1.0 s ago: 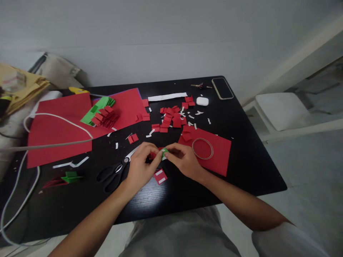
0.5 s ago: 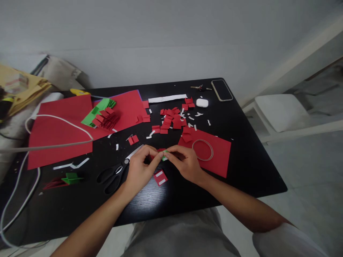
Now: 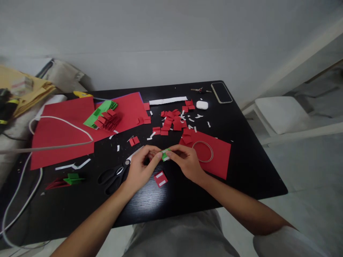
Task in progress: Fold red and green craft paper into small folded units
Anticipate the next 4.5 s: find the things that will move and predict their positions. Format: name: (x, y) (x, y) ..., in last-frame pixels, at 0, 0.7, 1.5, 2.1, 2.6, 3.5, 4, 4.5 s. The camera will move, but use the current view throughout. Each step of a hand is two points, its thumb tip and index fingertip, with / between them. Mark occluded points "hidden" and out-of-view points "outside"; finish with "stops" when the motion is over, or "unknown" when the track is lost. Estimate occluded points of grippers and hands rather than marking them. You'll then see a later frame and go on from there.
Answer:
left hand: (160, 153)/(160, 154) (160, 154)/(161, 156) (161, 154)/(162, 156) (162, 156)/(163, 157) stops
right hand: (166, 153)/(165, 152) (164, 153)/(165, 153) (165, 152)/(164, 152) (169, 154)/(165, 153) (169, 156)/(160, 153) (168, 156)/(163, 156) (168, 155)/(164, 156) (173, 148)/(171, 150)

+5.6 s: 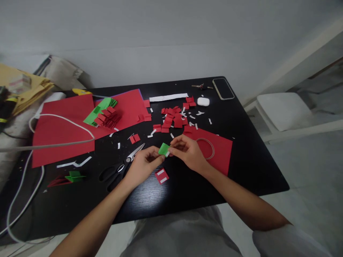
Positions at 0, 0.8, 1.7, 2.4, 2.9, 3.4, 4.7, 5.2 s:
green folded paper unit: (164, 149) (162, 146) (166, 149) (166, 149) (161, 146) (151, 139) (160, 149) (161, 149)
left hand: (166, 157)/(164, 159) (166, 153)/(163, 155) (163, 156)/(163, 156) (165, 156)/(164, 157) (162, 152)/(160, 156) (150, 145)/(149, 150) (158, 150)/(157, 152) (158, 150)/(157, 151)
right hand: (167, 150)/(172, 145) (168, 151)/(167, 150) (169, 153)/(164, 155) (168, 153)/(166, 155) (175, 144)/(174, 146) (175, 142)/(173, 143) (163, 149)/(162, 144) (165, 148)/(164, 141)

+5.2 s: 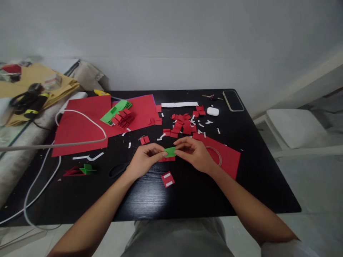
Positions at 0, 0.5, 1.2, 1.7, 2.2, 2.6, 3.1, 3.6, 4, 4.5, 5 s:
green folded paper unit: (170, 152) (168, 156) (168, 157) (156, 139) (162, 145) (169, 153) stops
red folded paper unit: (168, 159) (168, 159) (167, 159) (166, 158) (173, 149) (170, 146) (170, 149) (170, 155) (170, 159) stops
left hand: (168, 153)/(166, 154) (161, 148)/(163, 147) (167, 158)/(164, 159) (156, 141)/(151, 146) (160, 146)/(158, 150) (166, 152)/(164, 157) (164, 154)/(164, 157) (163, 153)/(163, 157) (162, 153)/(162, 157) (163, 153)/(163, 155) (162, 152)/(163, 154)
right hand: (174, 152)/(174, 145) (175, 152)/(171, 152) (178, 156)/(169, 154) (166, 157)/(165, 153) (172, 148)/(174, 141) (172, 151)/(173, 144) (173, 154)/(172, 148) (174, 153)/(171, 148) stops

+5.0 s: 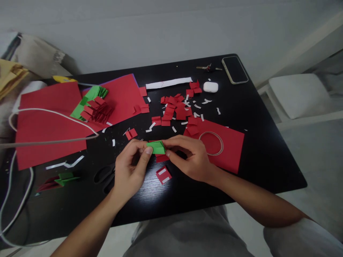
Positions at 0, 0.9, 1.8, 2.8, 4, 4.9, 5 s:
red folded paper unit: (161, 156) (161, 156) (163, 157) (162, 156) (163, 147) (165, 146) (166, 146)
left hand: (151, 149)/(152, 151) (151, 150)/(152, 151) (155, 152)/(154, 142) (160, 146)/(156, 147) (163, 150)/(161, 151) (156, 143)/(155, 141) (158, 145)/(156, 144)
right hand: (168, 151)/(160, 145) (164, 154)/(161, 145) (162, 151)/(165, 147) (160, 152)/(162, 143) (162, 152)/(164, 145) (164, 146)/(164, 139) (164, 147)/(165, 141)

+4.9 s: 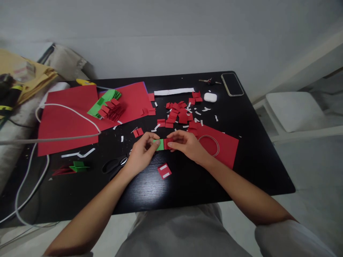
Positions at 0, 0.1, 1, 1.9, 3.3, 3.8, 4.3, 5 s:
red paper square with white tape strips: (165, 171) (165, 171) (165, 171) (161, 147) (165, 150) stops
left hand: (160, 141)/(159, 140) (161, 143)/(159, 143) (164, 154)/(166, 152) (163, 149)/(159, 146) (163, 147)/(162, 149) (164, 147)/(163, 149) stops
right hand: (167, 144)/(168, 138) (167, 145)/(168, 140) (170, 143)/(165, 143) (165, 148)/(164, 145) (165, 146)/(164, 148) (167, 144)/(167, 142) (168, 147)/(162, 146) (169, 147)/(163, 146)

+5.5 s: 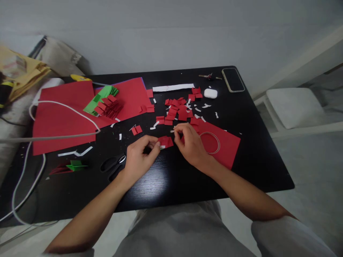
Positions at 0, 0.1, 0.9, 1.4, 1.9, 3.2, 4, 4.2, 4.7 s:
left hand: (159, 144)/(160, 145) (158, 142)/(158, 143) (164, 147)/(164, 144) (166, 148)/(166, 148) (163, 146)/(163, 147) (163, 149)/(163, 149) stops
right hand: (176, 133)/(172, 134) (179, 130)/(174, 131) (168, 139)/(173, 135) (165, 143)/(165, 139) (167, 143)/(165, 145) (166, 145)/(164, 147) stops

